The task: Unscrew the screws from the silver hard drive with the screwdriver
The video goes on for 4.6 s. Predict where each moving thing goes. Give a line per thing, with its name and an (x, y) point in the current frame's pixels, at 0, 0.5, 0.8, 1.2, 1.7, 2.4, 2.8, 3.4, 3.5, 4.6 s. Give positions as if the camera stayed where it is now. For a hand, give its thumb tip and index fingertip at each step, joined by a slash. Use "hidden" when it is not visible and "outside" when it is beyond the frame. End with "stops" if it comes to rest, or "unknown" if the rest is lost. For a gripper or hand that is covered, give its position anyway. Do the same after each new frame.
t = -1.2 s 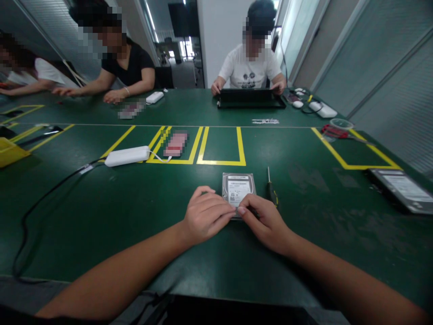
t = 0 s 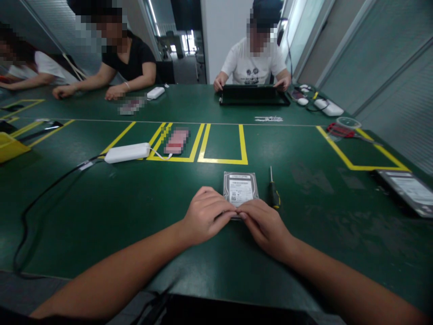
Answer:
left hand: (234, 213)/(235, 211) (227, 205)/(229, 203) (226, 204)/(227, 203) (226, 207)/(228, 205) (227, 210)/(228, 209) (225, 210)/(226, 207) (225, 212)/(226, 211) stops
right hand: (243, 216)/(235, 214) (236, 222)/(233, 205) (237, 220)/(232, 204) (237, 216)/(233, 200) stops

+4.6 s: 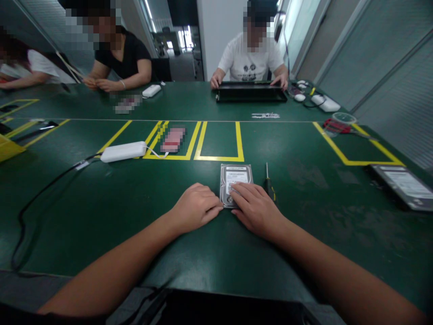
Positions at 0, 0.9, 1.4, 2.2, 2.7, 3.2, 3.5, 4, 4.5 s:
black and yellow screwdriver: (269, 187) (269, 187) (267, 183) (271, 172) (248, 180) (235, 183) (230, 185) stops
right hand: (235, 209)/(229, 194) (257, 190)/(257, 188) (265, 189)/(268, 186) (274, 175)/(274, 167) (245, 173)/(248, 172) (231, 176)/(241, 176) (227, 179)/(237, 179) (225, 179)/(234, 178) (227, 181)/(232, 177)

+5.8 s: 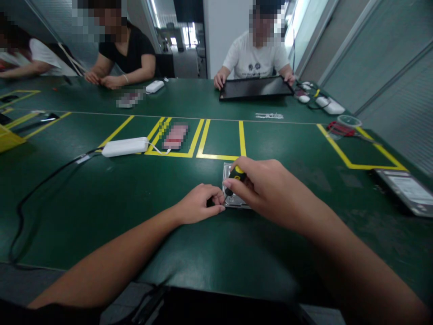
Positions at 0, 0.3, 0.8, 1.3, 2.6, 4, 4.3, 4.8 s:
black and yellow screwdriver: (231, 186) (231, 184) (227, 184) (227, 187) (223, 190) (225, 188) (224, 188) (226, 185)
right hand: (228, 181)/(238, 181) (227, 185)/(229, 180) (227, 184)/(228, 168) (224, 176)/(228, 172) (221, 183)/(222, 179) (225, 183)/(223, 176) (228, 182)/(222, 176) (233, 175)/(225, 172)

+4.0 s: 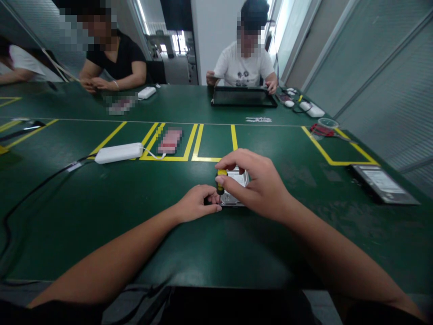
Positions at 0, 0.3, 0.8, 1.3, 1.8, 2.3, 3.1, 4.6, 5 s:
right hand: (221, 180)/(219, 174) (223, 179)/(218, 175) (227, 174)/(220, 171) (222, 177)/(220, 171) (221, 178)/(221, 175) (220, 179)/(220, 173) (224, 177)/(218, 171) (218, 177)/(219, 171) (224, 176)/(218, 169)

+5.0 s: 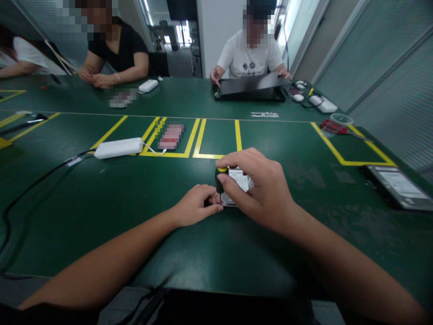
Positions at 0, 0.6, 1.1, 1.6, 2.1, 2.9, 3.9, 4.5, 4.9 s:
right hand: (225, 177)/(219, 169) (225, 179)/(218, 174) (222, 180)/(218, 176) (224, 180)/(215, 174) (223, 179)/(216, 174) (220, 181)/(218, 175) (218, 184)/(218, 177) (220, 182)/(215, 174) (225, 180)/(217, 174)

